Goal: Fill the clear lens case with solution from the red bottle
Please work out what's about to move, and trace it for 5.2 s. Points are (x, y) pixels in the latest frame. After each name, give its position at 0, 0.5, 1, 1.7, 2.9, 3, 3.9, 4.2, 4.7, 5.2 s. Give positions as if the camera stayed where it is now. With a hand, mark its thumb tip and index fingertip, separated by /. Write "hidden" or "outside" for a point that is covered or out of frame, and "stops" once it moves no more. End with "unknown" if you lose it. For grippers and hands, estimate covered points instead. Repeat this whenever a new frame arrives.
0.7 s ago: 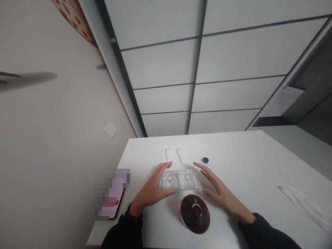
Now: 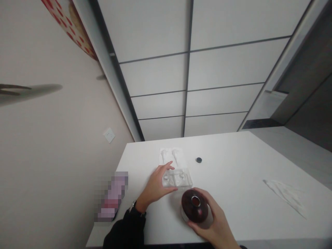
red bottle: (195, 207) (209, 179) (204, 170) (204, 170) (218, 208) (215, 208) (214, 212) (213, 211) (212, 209) (212, 208)
clear square container: (169, 178) (169, 178) (169, 176) (171, 207) (187, 211) stops
left hand: (177, 189)/(174, 162) (175, 187)/(174, 161) (177, 186)/(174, 161) (171, 223)/(163, 190) (192, 230)/(181, 197) (194, 230)/(182, 198) (197, 233)/(183, 199) (198, 233)/(184, 199) stops
right hand: (189, 217)/(193, 190) (205, 185)/(209, 167) (200, 178)/(202, 158) (196, 178)/(202, 159) (214, 216)/(210, 189) (214, 218)/(206, 189) (219, 219)/(195, 188) (217, 220)/(194, 185) (219, 217)/(192, 184) (219, 210)/(194, 186)

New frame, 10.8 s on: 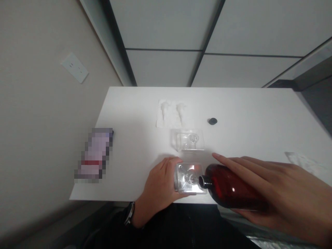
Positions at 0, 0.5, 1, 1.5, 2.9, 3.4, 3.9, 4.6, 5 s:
right hand: (242, 192)/(212, 161) (242, 191)/(214, 159) (241, 193)/(221, 171) (238, 192)/(224, 169) (236, 194)/(228, 175) (236, 193)/(227, 174) (238, 194)/(227, 175) (238, 194)/(227, 175) (226, 198)/(230, 172)

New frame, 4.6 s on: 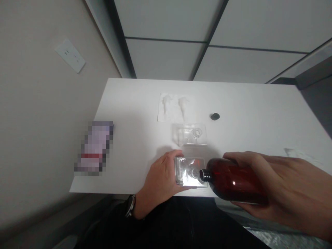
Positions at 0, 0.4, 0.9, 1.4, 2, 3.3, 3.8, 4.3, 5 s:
red bottle: (236, 181) (232, 182) (246, 174) (249, 175) (244, 171) (247, 171) (246, 170) (238, 170) (245, 170)
clear square container: (190, 172) (189, 170) (172, 162) (165, 160) (158, 149) hidden (167, 151) (171, 156) (181, 166)
clear square container: (192, 134) (192, 134) (192, 134) (192, 134) (192, 134) (197, 163) (211, 169) stops
left hand: (192, 187)/(183, 155) (195, 186)/(184, 157) (178, 173)/(167, 147) (171, 171)/(161, 145) (161, 158)/(154, 137) (182, 158)/(189, 130) (174, 164)/(178, 124) (179, 166)/(181, 131) (187, 178)/(191, 148)
right hand: (239, 188)/(230, 169) (227, 192)/(233, 166) (233, 182)/(258, 159) (239, 179)/(261, 157) (232, 175)/(254, 155) (234, 177)/(256, 157) (233, 178)/(255, 157) (222, 178)/(240, 158) (244, 171)/(259, 154)

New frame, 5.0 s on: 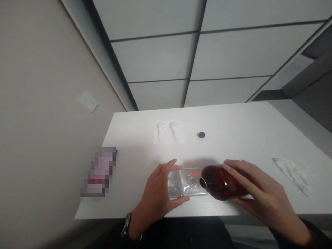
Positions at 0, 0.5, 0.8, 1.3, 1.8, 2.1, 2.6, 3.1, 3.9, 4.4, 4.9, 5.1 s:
left hand: (183, 197)/(180, 166) (184, 197)/(181, 168) (183, 197)/(180, 168) (185, 200)/(177, 158) (186, 199)/(169, 157) (186, 199)/(170, 160) (185, 199)/(164, 153) stops
right hand: (227, 184)/(226, 166) (232, 180)/(223, 166) (232, 177)/(223, 166) (235, 175)/(222, 167) (237, 174)/(222, 167) (238, 175)/(221, 167) (240, 174)/(221, 167) (238, 175)/(219, 166) (238, 174)/(216, 167) (240, 172)/(218, 167) stops

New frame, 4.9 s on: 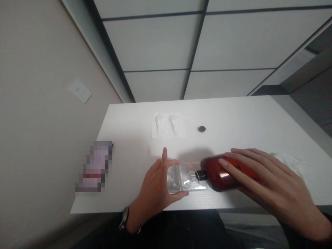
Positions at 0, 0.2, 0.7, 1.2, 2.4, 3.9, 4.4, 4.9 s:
left hand: (183, 193)/(167, 147) (182, 193)/(166, 148) (183, 193)/(165, 148) (184, 193)/(165, 148) (184, 192)/(168, 148) (184, 192)/(179, 160) (184, 193)/(176, 153) (185, 193)/(169, 147)

